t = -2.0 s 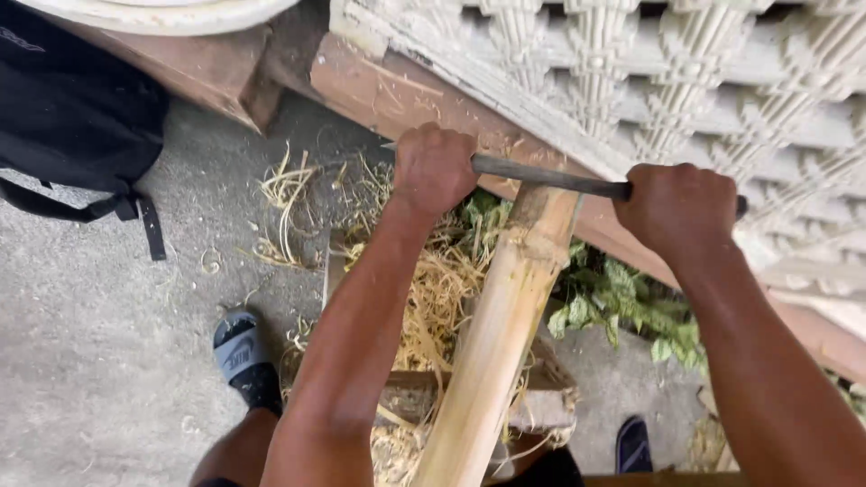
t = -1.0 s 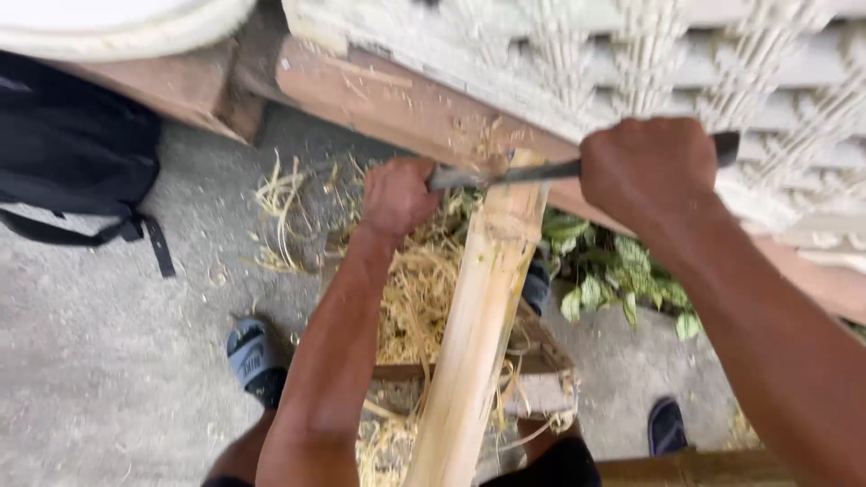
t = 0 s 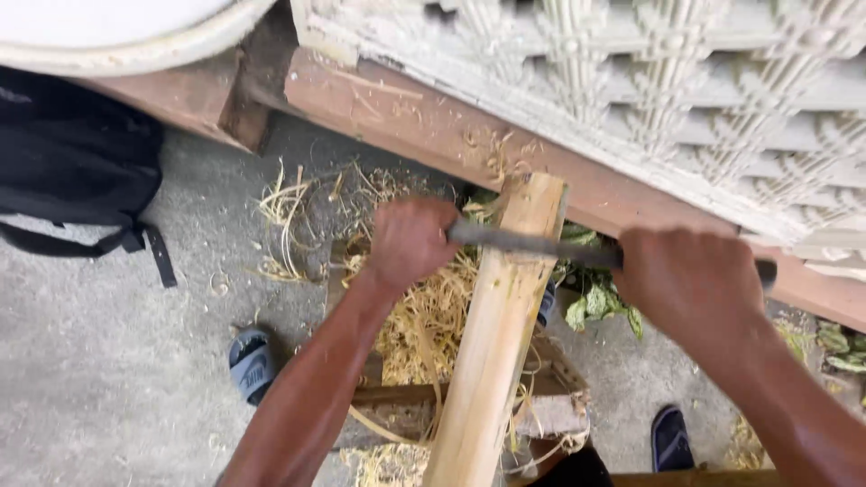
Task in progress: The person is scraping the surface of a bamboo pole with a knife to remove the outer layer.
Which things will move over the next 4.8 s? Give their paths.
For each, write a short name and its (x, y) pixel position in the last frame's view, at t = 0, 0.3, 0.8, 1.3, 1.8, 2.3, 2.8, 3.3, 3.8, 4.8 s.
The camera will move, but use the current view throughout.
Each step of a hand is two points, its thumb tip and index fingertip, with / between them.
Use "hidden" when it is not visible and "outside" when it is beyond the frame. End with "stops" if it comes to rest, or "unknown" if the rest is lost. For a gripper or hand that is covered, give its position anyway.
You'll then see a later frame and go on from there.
long knife with dark handle: (552, 248) (550, 246) (547, 199) (553, 257) (541, 249) (539, 238) (548, 254) (539, 207) (547, 194) (539, 214)
left hand: (453, 223)/(444, 224) (453, 208)/(441, 217) (454, 219)/(449, 213) (451, 223)/(443, 228) (449, 225)/(440, 218) (435, 240)/(434, 233) (451, 221)/(446, 217) (444, 217)/(440, 208) (452, 182)/(442, 168) (502, 192)/(444, 188)
right hand: (626, 268)/(659, 279) (616, 257)/(645, 266) (629, 218)/(655, 229) (635, 267)/(651, 273) (621, 276)/(636, 279) (626, 261)/(636, 278) (625, 281)/(646, 289) (631, 233)/(640, 242) (594, 221)/(624, 206) (577, 236)/(612, 270)

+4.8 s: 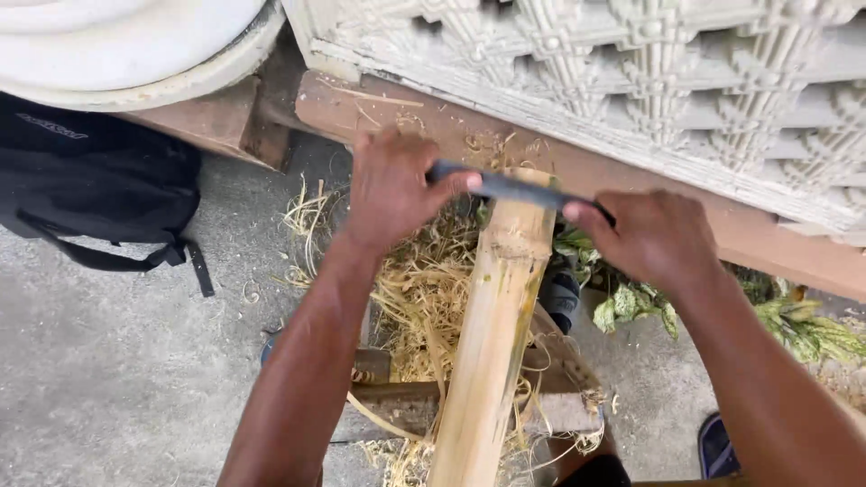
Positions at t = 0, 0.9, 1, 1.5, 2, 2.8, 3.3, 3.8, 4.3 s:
long knife with dark handle: (525, 192) (528, 193) (534, 185) (530, 214) (522, 198) (519, 258) (520, 202) (524, 208) (525, 184)
left hand: (477, 173)/(427, 174) (494, 206)/(441, 197) (501, 178)/(441, 167) (501, 194)/(450, 178) (505, 210)/(440, 199) (503, 231)/(445, 223) (502, 180)/(457, 163) (499, 199)/(446, 176) (493, 175)/(445, 167)
right hand: (569, 212)/(614, 246) (574, 219)/(601, 243) (576, 209)/(597, 228) (565, 238)/(586, 261) (562, 219)/(584, 265) (559, 277)/(564, 300) (560, 227)/(571, 253) (567, 235)/(594, 260) (574, 209)/(595, 239)

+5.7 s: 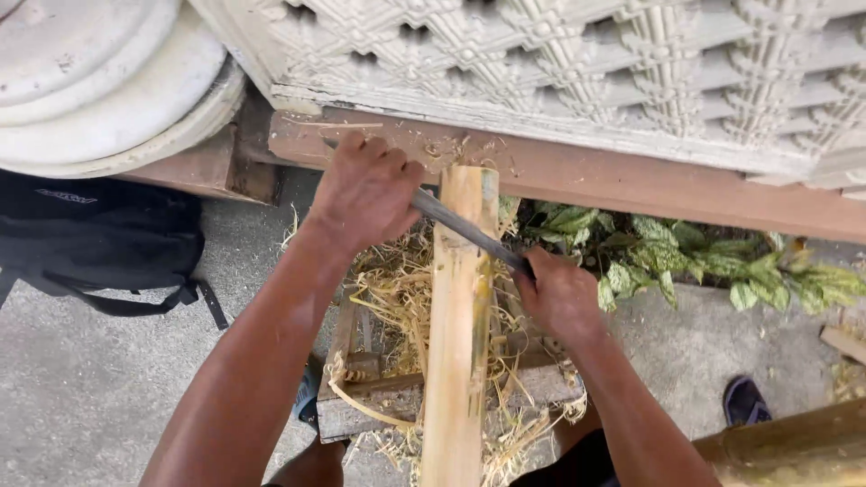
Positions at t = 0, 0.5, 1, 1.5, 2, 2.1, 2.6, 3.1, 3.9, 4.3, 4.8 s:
long knife with dark handle: (463, 227) (470, 207) (471, 201) (466, 242) (470, 231) (465, 187) (469, 236) (465, 246) (462, 371) (471, 357) (464, 346)
left hand: (416, 205)/(396, 192) (414, 188)/(383, 184) (398, 180)/(370, 186) (390, 205)/(370, 209) (393, 193)/(373, 200) (397, 170)/(374, 183) (403, 202)/(372, 216) (388, 215)/(375, 215) (382, 352)/(368, 369) (396, 348)/(381, 373) (388, 337)/(373, 365)
right hand: (516, 270)/(527, 265) (529, 229)/(527, 227) (519, 236)/(528, 234) (526, 255)/(526, 254) (520, 255)/(527, 251) (521, 249)/(521, 242) (524, 246)/(525, 251) (533, 243)/(535, 252) (528, 359)/(527, 362) (529, 331)/(531, 338) (521, 336)/(524, 334)

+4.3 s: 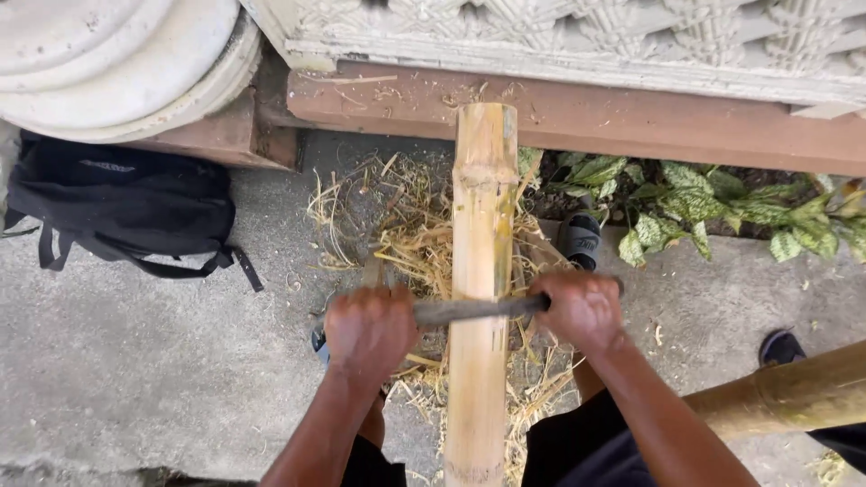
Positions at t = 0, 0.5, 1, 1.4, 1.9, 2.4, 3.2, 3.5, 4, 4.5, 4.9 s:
long knife with dark handle: (476, 308) (470, 301) (478, 226) (477, 196) (474, 269) (473, 289) (483, 193) (473, 241) (484, 230) (477, 187) (480, 231)
left hand: (403, 298)/(390, 321) (396, 290)/(382, 316) (418, 236)/(397, 243) (412, 213)/(399, 219) (407, 291)/(389, 286) (412, 307)/(389, 298) (417, 218)/(398, 222) (409, 255)/(389, 269) (424, 253)/(399, 252) (402, 201)/(385, 203) (410, 239)/(394, 244)
right hand: (535, 286)/(537, 292) (527, 292)/(531, 291) (541, 210)/(542, 206) (525, 188)/(539, 180) (522, 233)/(535, 241) (521, 256)/(533, 256) (553, 188)/(549, 177) (546, 214)/(547, 219) (550, 215)/(550, 215) (546, 173)/(550, 169) (549, 235)/(560, 222)

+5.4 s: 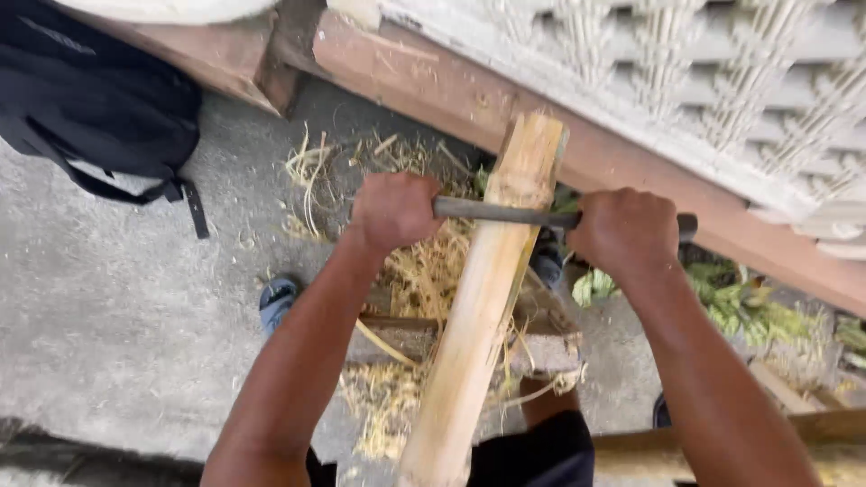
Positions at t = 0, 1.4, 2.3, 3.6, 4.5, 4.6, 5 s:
long knife with dark handle: (514, 214) (500, 261) (493, 255) (469, 416) (467, 449) (481, 395) (520, 227)
left hand: (443, 215)/(422, 211) (443, 260)/(417, 259) (429, 230)/(406, 236) (413, 386)/(392, 391) (405, 420)/(388, 427) (423, 372)/(406, 375) (461, 221)/(446, 208)
right hand: (572, 234)/(596, 243) (567, 273)/(581, 280) (549, 270)/(566, 281) (515, 417)/(519, 422) (521, 439)/(526, 448) (538, 390)/(542, 405) (575, 243)/(582, 256)

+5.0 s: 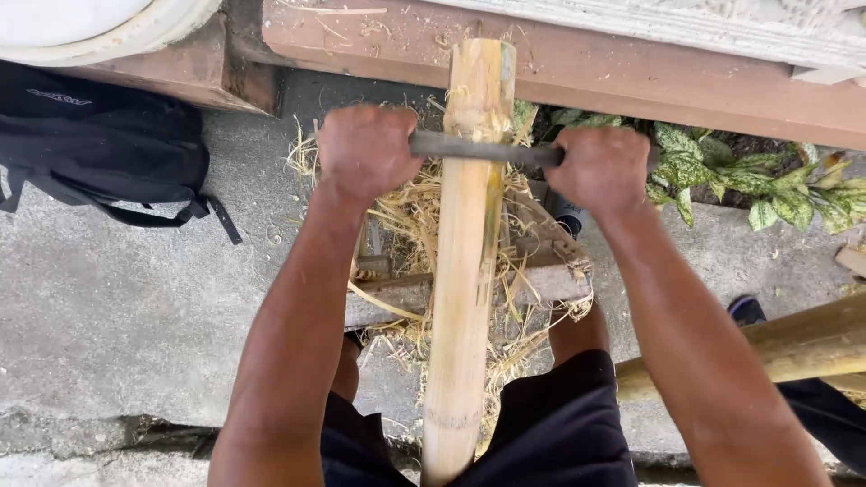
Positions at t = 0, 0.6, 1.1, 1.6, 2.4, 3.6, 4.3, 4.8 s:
long knife with dark handle: (487, 150) (476, 291) (468, 332) (482, 168) (493, 330) (492, 160) (486, 228) (488, 299)
left hand: (417, 159)/(399, 149) (410, 288)/(387, 298) (401, 319)/(380, 337) (414, 162)/(383, 177) (425, 314)/(398, 332) (413, 163)/(403, 158) (413, 219)/(392, 235) (430, 285)/(397, 305)
right hand: (556, 154)/(568, 167) (542, 277)/(551, 287) (532, 329)/(536, 328) (556, 174)/(567, 183) (552, 326)/(561, 324) (549, 171)/(564, 170) (551, 232)/(557, 233) (549, 300)/(562, 299)

